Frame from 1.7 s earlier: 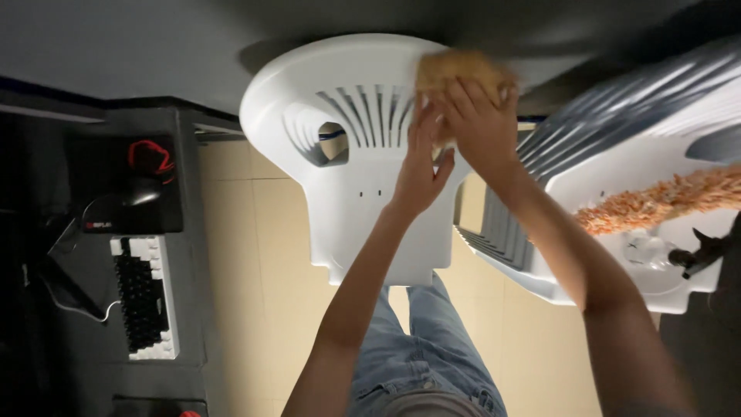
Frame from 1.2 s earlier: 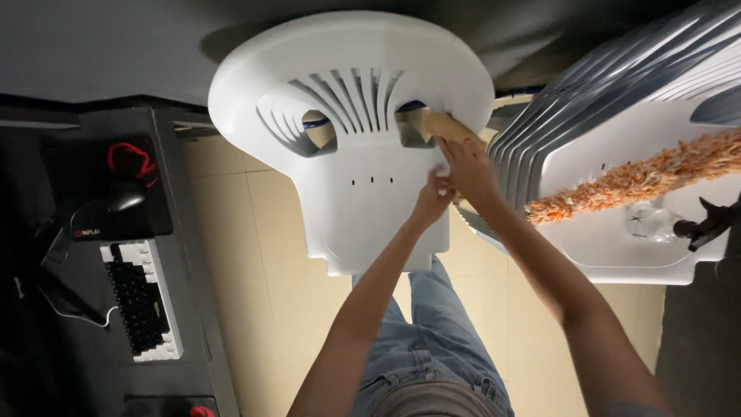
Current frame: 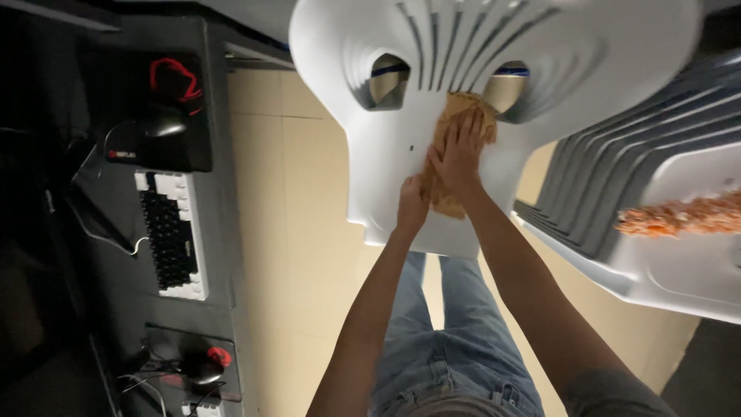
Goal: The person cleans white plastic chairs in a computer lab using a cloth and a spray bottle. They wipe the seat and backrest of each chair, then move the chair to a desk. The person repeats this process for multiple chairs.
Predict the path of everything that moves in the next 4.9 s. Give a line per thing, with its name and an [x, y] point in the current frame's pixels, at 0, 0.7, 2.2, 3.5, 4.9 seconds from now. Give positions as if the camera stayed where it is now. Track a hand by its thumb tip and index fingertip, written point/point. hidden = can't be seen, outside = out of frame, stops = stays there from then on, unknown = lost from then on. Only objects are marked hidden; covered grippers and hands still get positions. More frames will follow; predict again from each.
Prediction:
tan cleaning cloth: [461, 145] [387, 214] [502, 183] outside [703, 285]
left hand: [424, 191]/[422, 179] [368, 213]/[353, 194] [470, 238]/[474, 213] [668, 262]/[685, 246] [426, 182]/[422, 169]
right hand: [430, 150]/[455, 120] [372, 220]/[364, 195] [496, 205]/[494, 178] [728, 299]/outside [501, 186]/[514, 172]

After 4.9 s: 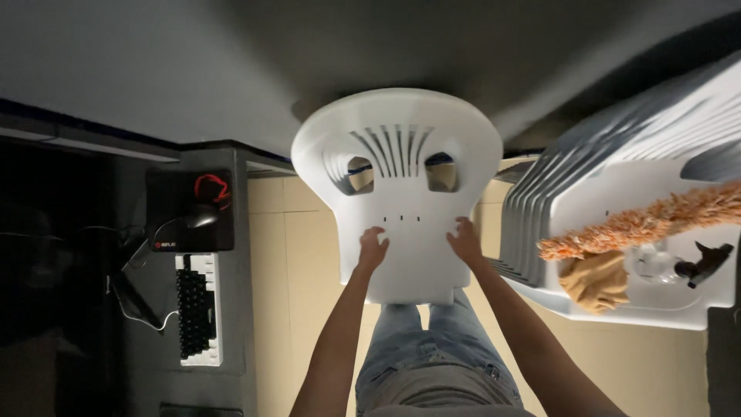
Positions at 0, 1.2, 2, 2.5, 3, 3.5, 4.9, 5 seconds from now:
white plastic chair: [401, 191] [394, 195] [387, 194] [386, 199] [403, 225] [413, 298] outside outside
left hand: [387, 239]/[382, 229] [354, 238]/[333, 232] [343, 239]/[325, 235] [323, 237]/[323, 246] [324, 273]/[323, 270] [336, 349]/[326, 335] outside outside
right hand: [446, 235]/[455, 224] [442, 235]/[469, 229] [446, 231]/[465, 229] [462, 235]/[477, 238] [489, 260]/[503, 255] [514, 319]/[508, 299] outside outside

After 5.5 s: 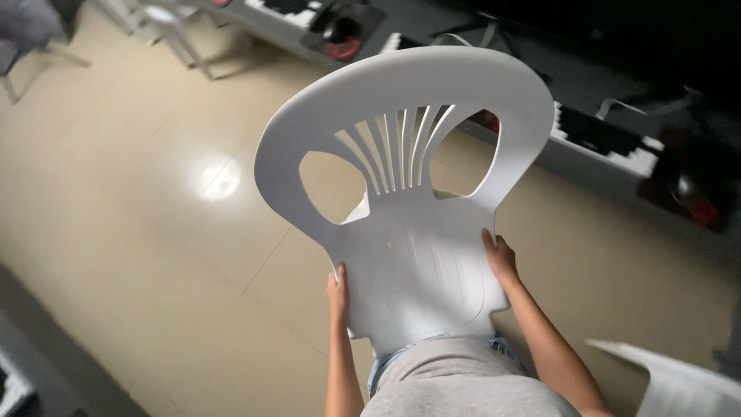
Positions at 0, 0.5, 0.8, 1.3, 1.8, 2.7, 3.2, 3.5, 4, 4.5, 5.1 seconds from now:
white plastic chair: [405, 211] [284, 201] [258, 191] [269, 188] [244, 167] [187, 111] [183, 98] [183, 94] [182, 95] [178, 93] [190, 101]
left hand: [341, 265]/[343, 266] [257, 274]/[270, 283] [236, 265]/[250, 276] [240, 261]/[253, 277] [213, 236]/[223, 244] [160, 159]/[171, 174] [137, 133]/[152, 148] [129, 123]/[145, 140] [115, 116]/[131, 122] [62, 100]/[73, 99] [85, 75]/[86, 66]
right hand: [484, 230]/[492, 237] [355, 178]/[366, 185] [327, 166]/[342, 175] [338, 171]/[351, 180] [311, 147]/[326, 157] [243, 85]/[263, 96] [241, 82]/[257, 95] [239, 80]/[251, 86] [243, 82]/[252, 86] [258, 93]/[267, 93] [264, 95]/[269, 104]

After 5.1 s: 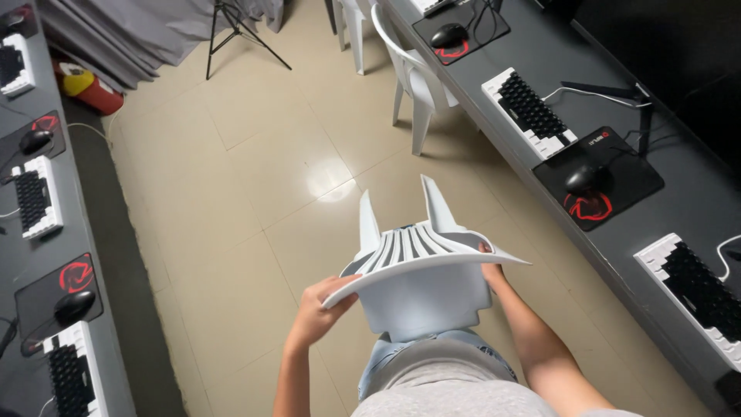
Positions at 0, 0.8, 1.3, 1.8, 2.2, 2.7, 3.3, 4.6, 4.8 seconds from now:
white plastic chair: [417, 266] [388, 263] [403, 253] [453, 230] [461, 223] [446, 209] [454, 215] [468, 222] [466, 217]
left hand: [356, 295]/[359, 277] [382, 279]/[379, 262] [387, 286]/[377, 255] [433, 268]/[431, 243] [466, 224]/[449, 196] [460, 186]/[461, 186] [469, 163]/[467, 166] [478, 179]/[482, 184] [478, 179]/[482, 183]
right hand: [481, 242]/[476, 244] [469, 203]/[440, 213] [440, 201]/[445, 203] [442, 184]/[461, 164] [458, 169]/[475, 148] [464, 197]/[461, 190] [484, 205]/[485, 181] [515, 209]/[515, 194] [525, 204]/[531, 186]

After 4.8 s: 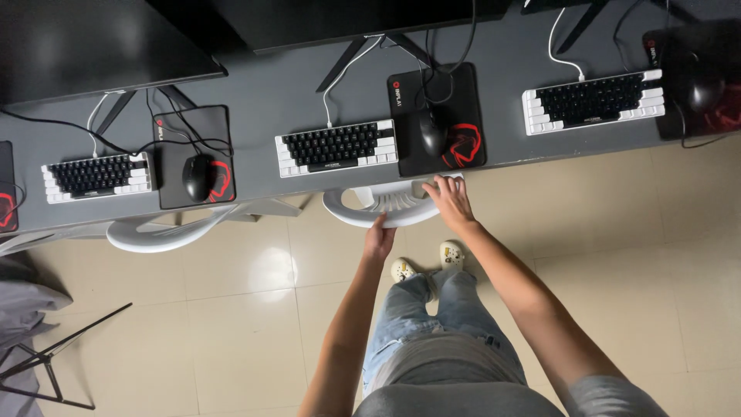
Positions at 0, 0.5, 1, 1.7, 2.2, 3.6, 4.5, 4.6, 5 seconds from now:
white plastic chair: [391, 202] [385, 202] [367, 193] [367, 193] hidden hidden hidden hidden hidden
left hand: [382, 213]/[387, 207] [379, 212]/[382, 209] [422, 227]/[420, 218] [601, 244]/[602, 242] [605, 258]/[602, 259] outside outside outside outside
right hand: [438, 196]/[424, 181] [439, 198]/[429, 184] [471, 231]/[476, 204] [659, 289]/[690, 280] [650, 324]/[677, 328] outside outside outside outside

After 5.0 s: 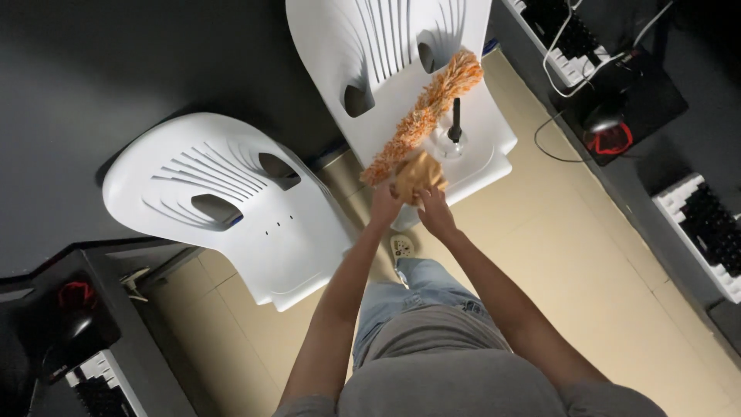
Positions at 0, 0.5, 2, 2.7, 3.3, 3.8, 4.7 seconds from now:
tan cleaning cloth: [418, 177] [363, 192] [215, 108] [194, 130] [178, 210] [218, 225] [209, 201]
left hand: [406, 193]/[399, 183] [352, 192]/[345, 185] [114, 175]/[119, 167] [95, 194]/[118, 180] [141, 232]/[157, 220] [201, 236]/[207, 231] [206, 213]/[198, 210]
right hand: [417, 210]/[416, 190] [381, 200]/[381, 194] [200, 129]/[211, 103] [187, 161]/[188, 128] [181, 238]/[170, 226] [229, 253]/[217, 238] [234, 212]/[227, 200]

